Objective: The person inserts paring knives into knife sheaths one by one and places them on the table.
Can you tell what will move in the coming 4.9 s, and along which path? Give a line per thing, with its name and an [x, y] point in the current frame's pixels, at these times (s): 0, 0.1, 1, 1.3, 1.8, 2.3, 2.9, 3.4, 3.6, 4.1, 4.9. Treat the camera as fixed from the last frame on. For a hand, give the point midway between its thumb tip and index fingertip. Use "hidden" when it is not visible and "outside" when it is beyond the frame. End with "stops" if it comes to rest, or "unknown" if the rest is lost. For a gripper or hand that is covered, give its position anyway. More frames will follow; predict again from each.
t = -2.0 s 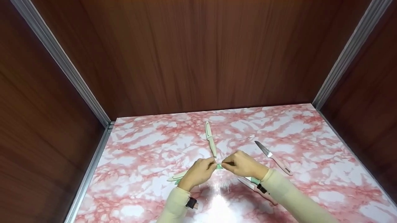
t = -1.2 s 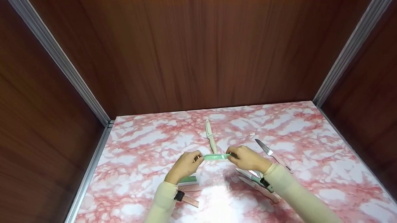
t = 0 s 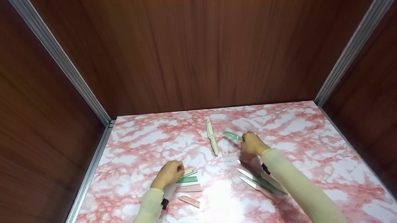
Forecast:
small green paring knife: [241, 138] [240, 138] [226, 142] [224, 142] stops
small green knife sheath: [231, 135] [231, 134] [221, 134] stops
cream paring knife: [257, 173] [257, 173] [257, 173] [257, 173] [257, 173] [257, 173] [257, 173] [257, 173] [257, 173] [262, 175] [261, 166]
cream knife sheath: [185, 173] [185, 173] [187, 172] [187, 173] [187, 172] [187, 171] [185, 164] [187, 161] [187, 161] [189, 162] [192, 163]
left hand: [187, 169] [185, 170] [186, 171] [188, 170] [188, 170] [188, 169] [187, 163] [189, 160] [189, 160] [190, 161] [195, 163]
right hand: [247, 141] [246, 141] [232, 144] [229, 145] [225, 143] [227, 142] [244, 150] [262, 166] [267, 172] [268, 175] [265, 165]

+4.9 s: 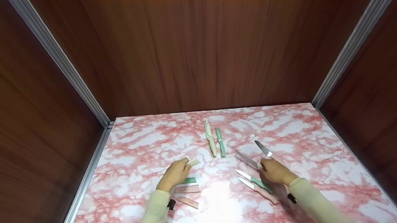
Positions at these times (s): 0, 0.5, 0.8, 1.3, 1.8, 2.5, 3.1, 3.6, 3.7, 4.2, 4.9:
cream paring knife: [259, 167] [253, 159] [249, 160] [246, 161] [245, 163] [244, 164] [242, 165] [241, 166] [241, 166] [239, 166] [237, 168]
cream knife sheath: [190, 164] [196, 163] [200, 163] [205, 165] [206, 165] [208, 167] [210, 169] [212, 170] [213, 170] [214, 170] [216, 170]
left hand: [193, 164] [198, 164] [201, 164] [206, 166] [208, 167] [209, 168] [211, 170] [214, 170] [214, 170] [215, 170] [218, 170]
right hand: [263, 166] [255, 158] [251, 158] [249, 160] [248, 162] [249, 163] [247, 163] [246, 164] [247, 165] [246, 164] [244, 166]

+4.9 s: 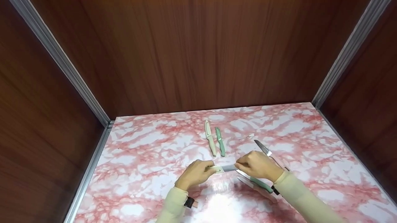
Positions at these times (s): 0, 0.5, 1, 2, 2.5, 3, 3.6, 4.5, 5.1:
right hand: [243, 165] [241, 165] [240, 165] [239, 164] [239, 164] [238, 164] [237, 164] [234, 165] [234, 161]

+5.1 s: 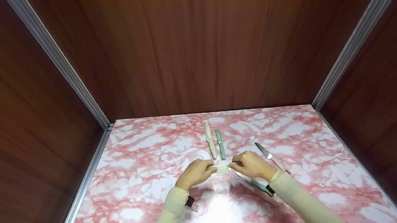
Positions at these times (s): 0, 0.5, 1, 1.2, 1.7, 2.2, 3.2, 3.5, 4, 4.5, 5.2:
cream paring knife: [231, 167] [236, 159] [243, 150] [242, 145] [238, 142] [234, 142] stops
cream knife sheath: [219, 168] [219, 159] [228, 145] [229, 140] [229, 133] stops
left hand: [218, 168] [203, 168] [193, 173] [192, 174] [190, 176] [189, 177] [192, 178] [192, 178] [190, 179] [190, 180] [188, 175]
right hand: [235, 164] [240, 157] [245, 150] [246, 146] [243, 143] [240, 145] [237, 144] [241, 149] [254, 168] [259, 179] [260, 182]

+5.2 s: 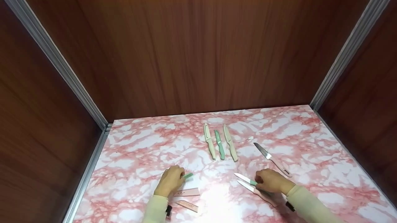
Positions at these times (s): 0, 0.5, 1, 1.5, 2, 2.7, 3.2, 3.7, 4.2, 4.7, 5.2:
green paring knife: [252, 183] [252, 183] [253, 178] [247, 166] [241, 166] [237, 165] [235, 166] stops
green knife sheath: [187, 177] [184, 167] [188, 164] [198, 164] [206, 167] [210, 168] [211, 169] stops
left hand: [188, 175] [186, 167] [189, 164] [200, 164] [207, 166] [211, 167] [213, 168] stops
right hand: [260, 182] [258, 182] [257, 177] [251, 165] [243, 165] [238, 164] stops

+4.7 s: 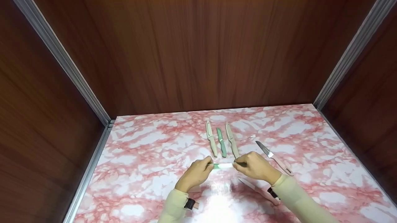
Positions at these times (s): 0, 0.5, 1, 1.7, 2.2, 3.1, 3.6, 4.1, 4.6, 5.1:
green paring knife: [235, 164] [235, 164] [234, 165] [232, 165] [232, 165] [231, 165] [231, 165] [231, 164] [237, 159] [249, 151]
green knife sheath: [215, 167] [216, 166] [216, 167] [219, 168] [220, 167] [222, 167] [223, 167] [223, 165] [222, 161] [235, 148]
left hand: [215, 165] [217, 164] [217, 165] [219, 165] [220, 165] [222, 164] [224, 165] [224, 163] [213, 164] [201, 172]
right hand: [241, 165] [241, 164] [240, 164] [238, 166] [238, 165] [238, 165] [237, 165] [232, 164] [241, 158] [253, 152]

